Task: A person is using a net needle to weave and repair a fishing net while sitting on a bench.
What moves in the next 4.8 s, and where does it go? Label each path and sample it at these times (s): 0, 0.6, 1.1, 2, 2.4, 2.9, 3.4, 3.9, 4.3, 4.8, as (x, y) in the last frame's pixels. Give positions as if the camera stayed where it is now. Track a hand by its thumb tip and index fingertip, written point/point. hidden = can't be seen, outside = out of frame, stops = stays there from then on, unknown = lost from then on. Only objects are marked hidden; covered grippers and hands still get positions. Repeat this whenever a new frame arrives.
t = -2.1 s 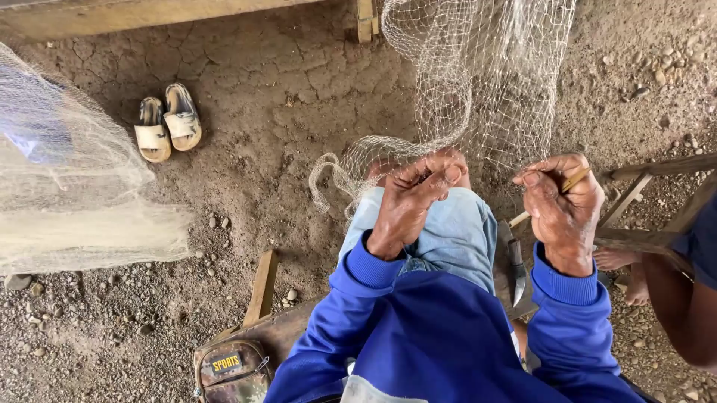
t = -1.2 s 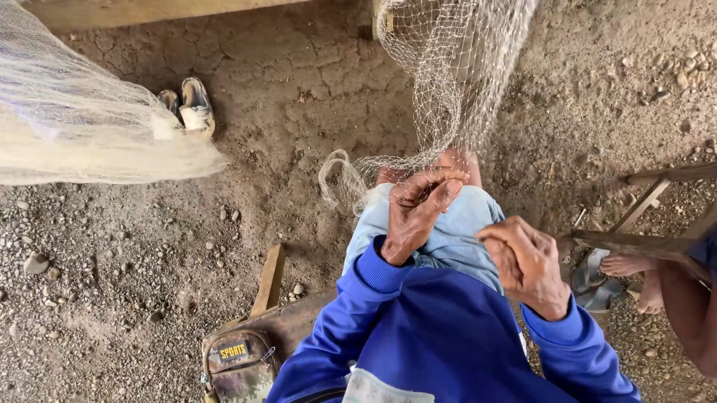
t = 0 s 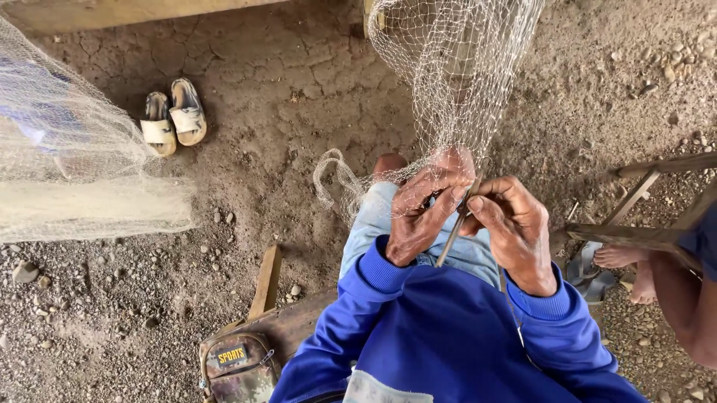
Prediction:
wooden net needle: (460, 219) (480, 194) (529, 162) (596, 154) (598, 158) (599, 164) (595, 184) (542, 201) (503, 217) (504, 218)
white mesh fishing net: (457, 95) (464, 95) (448, 97) (425, 94) stops
left hand: (466, 187)/(467, 180) (467, 196)/(467, 188) (446, 198)/(453, 192) (423, 181)/(431, 180) (417, 176)/(427, 176) (414, 176)/(424, 174) (415, 176)/(426, 178) (422, 169)/(428, 167) stops
right hand: (473, 201)/(473, 199) (502, 198)/(510, 164) (601, 128)/(590, 123) (681, 134)/(671, 120) (673, 137)/(665, 121) (672, 138)/(659, 128) (650, 143)/(632, 146) (544, 210)/(524, 194) (506, 224)/(490, 203) (508, 226)/(490, 202)

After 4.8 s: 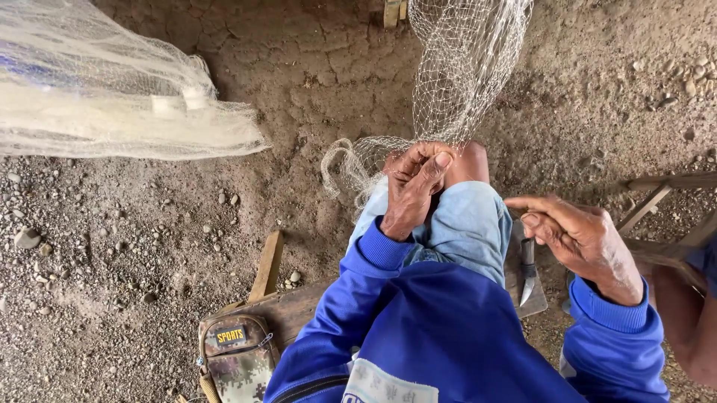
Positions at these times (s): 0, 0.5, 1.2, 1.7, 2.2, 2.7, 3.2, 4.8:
wooden net needle: (524, 217) hidden hidden hidden hidden hidden hidden (480, 179)
white mesh fishing net: (459, 85) (462, 88) (455, 94) (455, 97) (456, 95) (461, 98) (469, 101) (470, 105)
left hand: (443, 158)/(449, 156) (447, 165)/(453, 165) (434, 178)/(433, 173) (392, 155)/(427, 173) (388, 157)/(450, 172) (393, 167)/(455, 183) (421, 185)/(444, 182) (459, 197)/(465, 193)
right hand: (528, 226)/(511, 200) (516, 234)/(499, 212) (505, 240)/(485, 223) (503, 240)/(486, 222) (523, 241)/(505, 217) (511, 244)/(491, 229) (452, 262)/(435, 242) (474, 209)/(487, 192)

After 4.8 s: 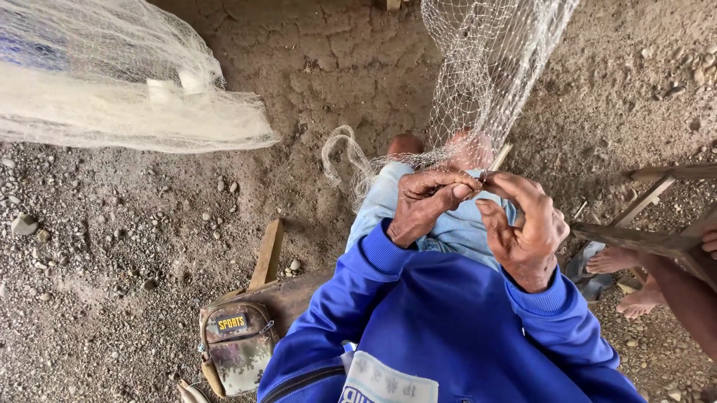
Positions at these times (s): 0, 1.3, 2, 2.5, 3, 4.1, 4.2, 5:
wooden net needle: (491, 168) (572, 268) (602, 288) (495, 184) (489, 177) (518, 193) (517, 194) (536, 187)
left hand: (468, 187)/(474, 183) (461, 187)/(465, 182) (464, 186)/(466, 177) (472, 173)/(470, 162) (475, 175)/(478, 163) stops
right hand: (484, 199)/(497, 182) (626, 314)/(655, 318) (636, 329)/(647, 292) (500, 188)/(493, 181) (498, 180)/(490, 173) (497, 214)/(483, 194) (505, 218)/(486, 193) (509, 174)/(510, 164)

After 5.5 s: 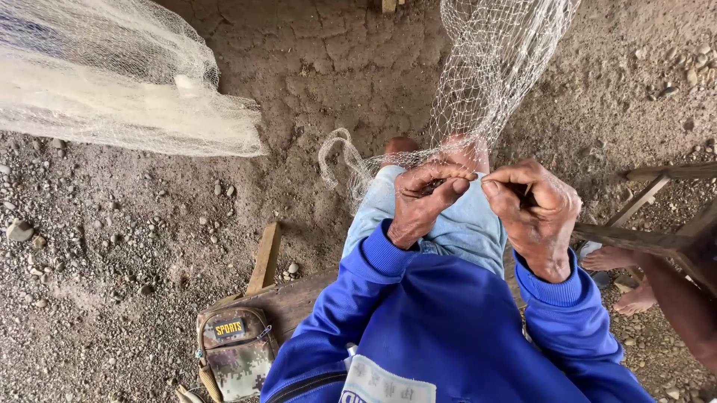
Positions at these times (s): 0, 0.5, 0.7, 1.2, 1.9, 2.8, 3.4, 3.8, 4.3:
wooden net needle: (527, 190) (520, 189) (517, 193) (517, 195) (517, 209) (511, 214) (506, 217) (548, 219) (611, 222)
white mesh fishing net: (484, 90) (479, 90) (482, 89) (484, 90) (488, 92) (493, 93) (499, 94) (489, 93) (495, 95)
left hand: (469, 182)/(468, 170) (460, 176)/(462, 169) (460, 175)/(462, 169) (460, 177)/(462, 170) (466, 184)/(467, 178) (461, 180)/(459, 189) (472, 191)/(460, 188) (462, 189)/(455, 184) (469, 193)/(462, 187)
right hand: (484, 179)/(488, 179) (490, 175)/(493, 178) (489, 171)/(492, 176) (491, 174)/(493, 176) (481, 192)/(483, 195) (476, 198)/(476, 199) (475, 199)/(476, 200) (518, 233)/(503, 214) (596, 207)/(590, 208)

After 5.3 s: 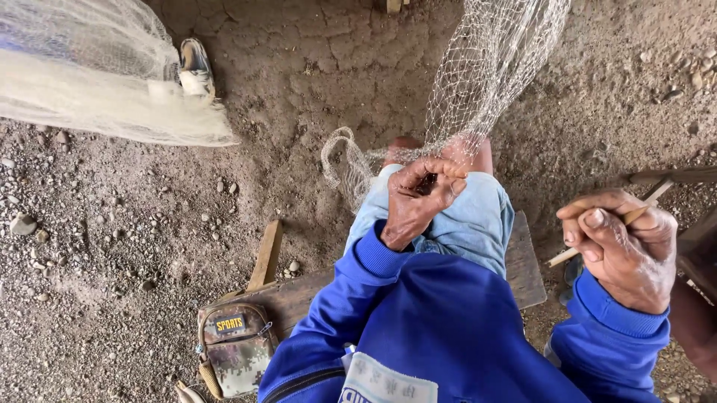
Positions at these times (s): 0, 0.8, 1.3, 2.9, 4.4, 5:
wooden net needle: (609, 224) (561, 291) hidden (376, 275) (586, 148) (525, 157)
left hand: (462, 184)/(455, 174) (457, 182)/(450, 178) (430, 177)/(438, 195) (450, 197)/(455, 195) (439, 175)/(435, 181) (453, 185)/(448, 187)
right hand: (583, 220)/(571, 209) (531, 287)/(508, 267) (497, 289)/(481, 281) (390, 274)/(362, 259) (590, 168)/(568, 145) (497, 165)/(496, 164)

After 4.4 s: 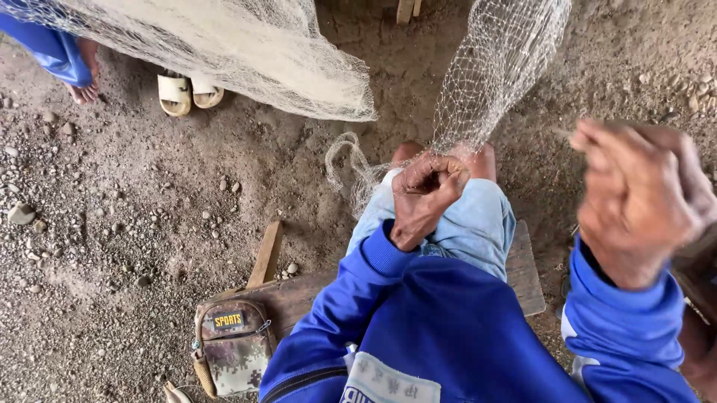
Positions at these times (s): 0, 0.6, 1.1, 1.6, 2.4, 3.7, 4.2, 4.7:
wooden net needle: (599, 146) (536, 156) (509, 146) (476, 170) (572, 209) (538, 143) (493, 159) (527, 263)
white mesh fishing net: (487, 85) (509, 84) (516, 87) (510, 90) (502, 88) (498, 89) (498, 92) (483, 93)
left hand: (450, 174)/(446, 178) (465, 181)/(460, 183) (467, 188)/(463, 189) (464, 193)/(467, 189) (468, 191)/(459, 194) (468, 195)/(454, 201) (468, 187)/(469, 188) (465, 190)/(460, 180)
right hand: (603, 163)/(581, 143) (508, 163)/(508, 162) (503, 159)/(494, 159) (474, 207)/(477, 192) (523, 256)/(524, 254) (515, 170)/(507, 165) (476, 210)/(452, 191) (545, 325)/(528, 305)

